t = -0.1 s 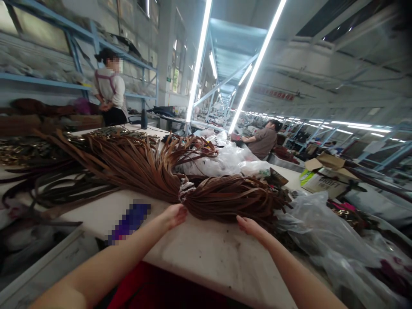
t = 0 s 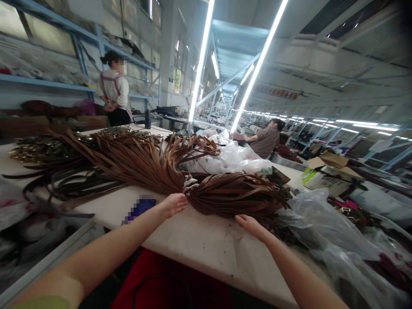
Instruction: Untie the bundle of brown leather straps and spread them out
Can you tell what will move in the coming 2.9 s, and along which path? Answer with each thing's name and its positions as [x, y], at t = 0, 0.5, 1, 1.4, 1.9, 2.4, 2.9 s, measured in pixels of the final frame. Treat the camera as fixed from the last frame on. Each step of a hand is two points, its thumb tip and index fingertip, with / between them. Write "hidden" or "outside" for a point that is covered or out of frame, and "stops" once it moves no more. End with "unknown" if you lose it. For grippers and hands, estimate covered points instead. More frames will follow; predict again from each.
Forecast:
left hand: [186, 196]/[186, 195] [166, 235]/[169, 225] [191, 281]/[192, 269] [194, 283]/[191, 271] [190, 245]/[191, 242] [179, 182]/[186, 171] [184, 188]/[182, 178]
right hand: [236, 216]/[235, 218] [226, 275]/[224, 254] outside outside [245, 240]/[242, 229] [245, 213]/[241, 215] [193, 174]/[195, 173]

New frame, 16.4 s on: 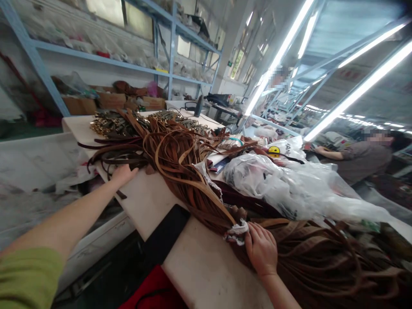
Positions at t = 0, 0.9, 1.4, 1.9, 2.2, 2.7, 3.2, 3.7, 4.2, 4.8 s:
bundle of brown leather straps: [229, 223] [244, 227] [242, 218] [240, 209] [243, 213] [238, 208] [240, 214] stops
white patterned tie strip: [238, 232] [276, 269] [275, 246] [271, 237] [288, 252] outside outside outside outside outside
left hand: [139, 166]/[131, 163] [239, 281]/[248, 255] [265, 256]/[262, 234] [277, 219]/[270, 227] [285, 251]/[272, 246] [369, 254]/[364, 261] unknown
right hand: [245, 233]/[245, 223] outside/[331, 290] [278, 299]/[285, 272] [270, 258]/[276, 234] [266, 260]/[277, 234] [264, 268]/[279, 242] unknown

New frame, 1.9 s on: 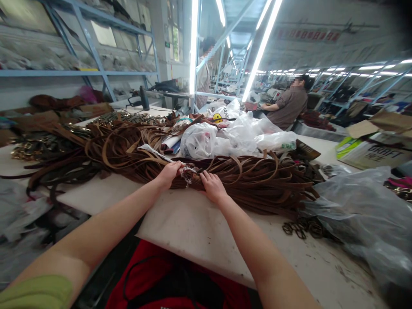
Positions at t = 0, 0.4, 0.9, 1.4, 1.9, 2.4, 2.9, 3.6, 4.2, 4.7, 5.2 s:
white patterned tie strip: [187, 174] [188, 176] [172, 174] [181, 210] [187, 232] [187, 217] [187, 225] [187, 227] [191, 224] [193, 225] [195, 226]
left hand: [183, 161]/[185, 169] [191, 177]/[186, 178] [172, 145]/[175, 150] unknown
right hand: [201, 191]/[201, 174] [199, 193]/[201, 174] [192, 196]/[199, 177] unknown

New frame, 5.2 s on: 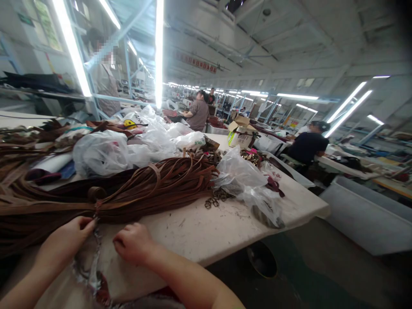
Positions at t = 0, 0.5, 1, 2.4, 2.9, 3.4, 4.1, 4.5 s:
white patterned tie strip: [93, 266] [84, 275] [70, 288] outside [81, 258] [70, 274] [63, 295] [63, 295]
left hand: [95, 220]/[92, 226] [86, 227]/[86, 228] [70, 234]/[77, 232] [48, 249]/[56, 248] unknown
right hand: [115, 244]/[117, 241] [114, 235]/[112, 235] [83, 231]/[83, 233] [63, 240]/[66, 243] [78, 228]/[81, 226] [75, 230]/[77, 231] [65, 236]/[69, 238] [63, 238]/[67, 241]

